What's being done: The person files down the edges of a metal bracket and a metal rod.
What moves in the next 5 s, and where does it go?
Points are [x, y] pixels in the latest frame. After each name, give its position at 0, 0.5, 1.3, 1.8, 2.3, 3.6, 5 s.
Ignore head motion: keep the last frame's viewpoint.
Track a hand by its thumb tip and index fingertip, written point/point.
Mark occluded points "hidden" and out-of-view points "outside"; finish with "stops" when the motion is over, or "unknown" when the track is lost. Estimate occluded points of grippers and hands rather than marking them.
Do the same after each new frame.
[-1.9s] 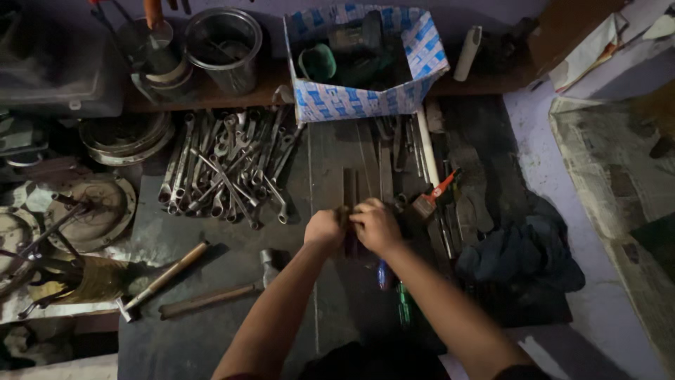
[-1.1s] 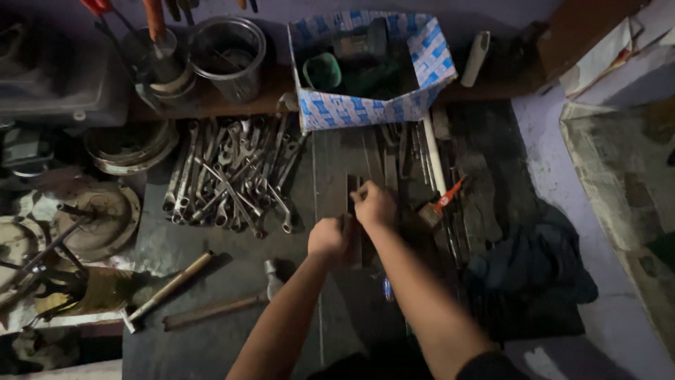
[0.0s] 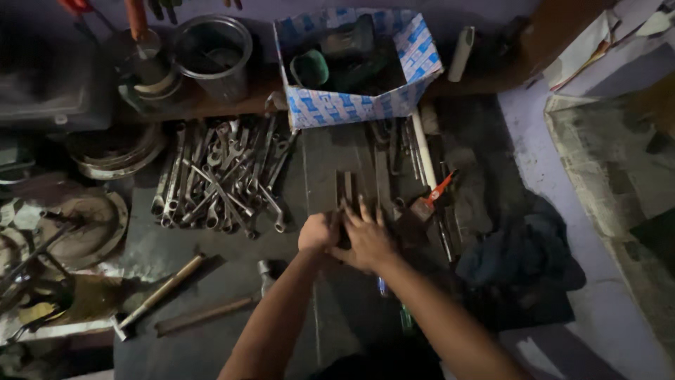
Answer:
right hand: [329, 255]/[340, 209] [340, 266]/[348, 239] [336, 198]/[342, 181] [331, 202]/[341, 183] [330, 201]/[342, 181] [348, 221]/[340, 201] [348, 269]/[349, 247]

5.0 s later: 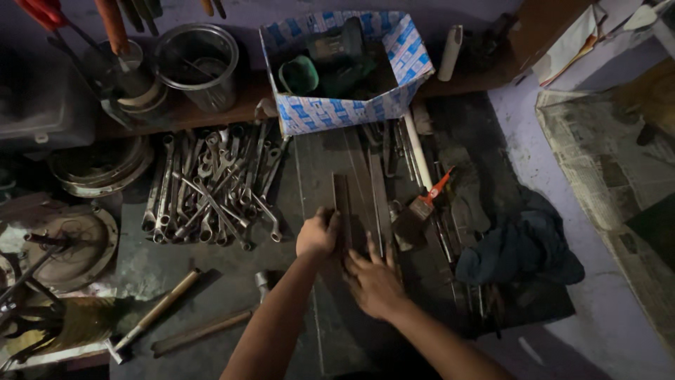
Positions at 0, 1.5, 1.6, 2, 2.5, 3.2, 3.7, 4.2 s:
right hand: [345, 278]/[345, 254] [334, 269]/[339, 237] [338, 276]/[345, 249] [336, 252]/[341, 230] [341, 253]/[343, 242] [333, 214]/[340, 193] [337, 206]/[340, 187] [334, 222]/[338, 204]

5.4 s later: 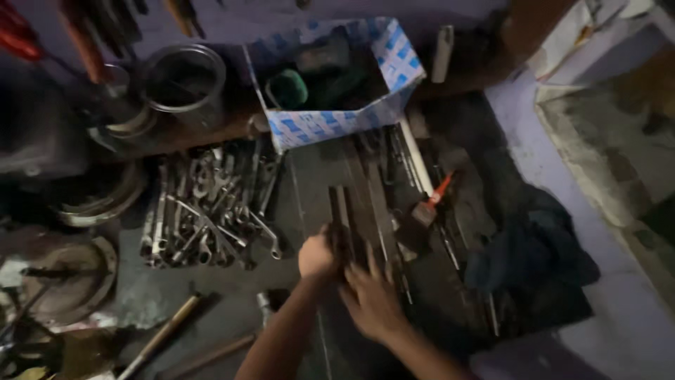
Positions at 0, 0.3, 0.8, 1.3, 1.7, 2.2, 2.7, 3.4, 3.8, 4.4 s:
rusty metal angle bracket: [342, 232] [339, 226] [336, 225] [337, 227] [337, 228] [339, 226] [320, 190] [309, 202] [308, 215] [334, 240]
small piece of sandpaper: hidden hidden hidden hidden hidden [369, 233] [396, 216] [393, 215] [393, 209] [389, 215]
left hand: [338, 231]/[332, 222] [335, 232]/[331, 233] [329, 223]/[331, 227] [334, 230]/[330, 221] [334, 223]/[324, 216] [338, 222]/[339, 223] [329, 202]/[316, 198] [319, 211]/[311, 193] [302, 213]/[294, 195] [328, 237]/[326, 227]
right hand: [327, 240]/[335, 222] [323, 219]/[332, 198] [328, 231]/[334, 212] [328, 232]/[333, 209] [345, 290]/[346, 260] [370, 244]/[377, 227] [382, 226]/[383, 224] [383, 220]/[381, 221] [385, 212]/[386, 227] [384, 219]/[380, 223]

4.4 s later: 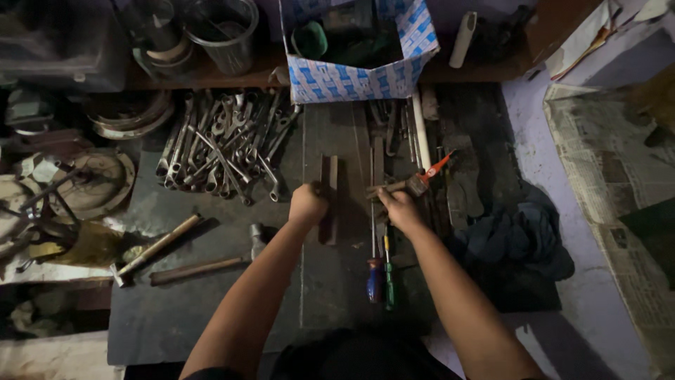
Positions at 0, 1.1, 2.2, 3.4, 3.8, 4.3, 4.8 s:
small piece of sandpaper: [386, 189] [365, 206] [344, 196] [339, 197] [356, 175] [350, 174] [349, 178]
left hand: [324, 195]/[324, 187] [322, 204]/[317, 189] [322, 210]/[319, 192] [321, 205]/[319, 205] [319, 202]/[318, 198] [309, 192]/[312, 187] [315, 199]/[315, 202]
right hand: [380, 191]/[376, 197] [363, 211]/[369, 204] [346, 201]/[340, 190] [343, 202]/[339, 197] [353, 179]/[357, 169] [353, 180]/[349, 168] [356, 188]/[343, 182]

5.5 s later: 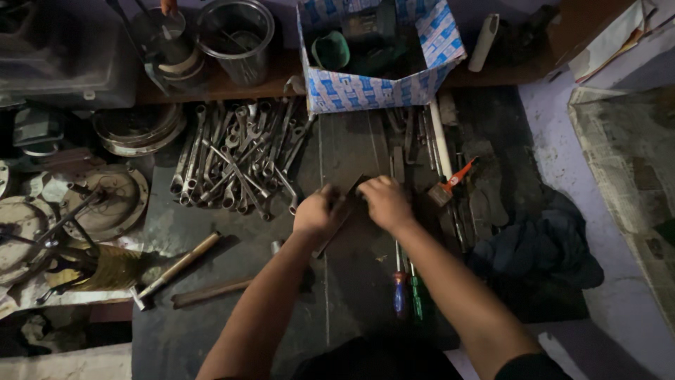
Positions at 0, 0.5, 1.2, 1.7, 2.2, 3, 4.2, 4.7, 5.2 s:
rusty metal angle bracket: [341, 214] [367, 191] [362, 206] [345, 214] [355, 216] [341, 213] stops
small piece of sandpaper: [362, 188] [387, 179] [402, 192] [411, 192] [367, 199] hidden hidden hidden hidden
left hand: [345, 201]/[336, 191] [380, 194]/[383, 190] [390, 198]/[376, 183] [334, 221]/[331, 224] [349, 220]/[344, 219] [328, 225]/[323, 220] [325, 220]/[324, 223] [326, 223]/[324, 226] [334, 218]/[326, 218]
right hand: [375, 197]/[361, 186] [386, 182]/[388, 178] [392, 196]/[394, 195] [399, 192]/[401, 189] [365, 198]/[368, 192] [356, 205]/[349, 199] [351, 216]/[343, 213] [362, 188]/[360, 190] [353, 205]/[346, 201]

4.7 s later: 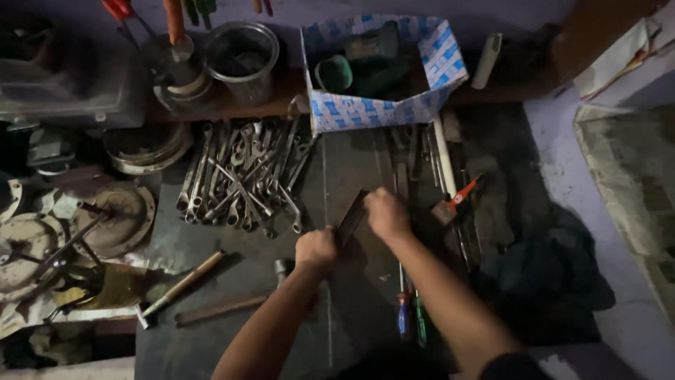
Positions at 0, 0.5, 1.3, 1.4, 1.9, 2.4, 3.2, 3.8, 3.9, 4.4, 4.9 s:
small piece of sandpaper: hidden hidden hidden hidden hidden hidden hidden [347, 263] [360, 238] [361, 241] [346, 265]
left hand: [332, 236]/[331, 239] [340, 232]/[333, 231] [339, 233]/[335, 238] [341, 232]/[335, 239] [346, 246]/[342, 249] [347, 242]/[339, 248] [346, 234]/[341, 235] [348, 241]/[343, 239] [352, 235]/[344, 237] stops
right hand: [369, 202]/[367, 204] [359, 218]/[353, 215] [361, 261]/[353, 236] [358, 227]/[363, 205] [364, 253]/[365, 244] [373, 237]/[367, 236] [350, 268]/[350, 264] [341, 274]/[347, 263] [358, 242]/[357, 228] [356, 248]/[361, 235] [343, 270]/[344, 274]

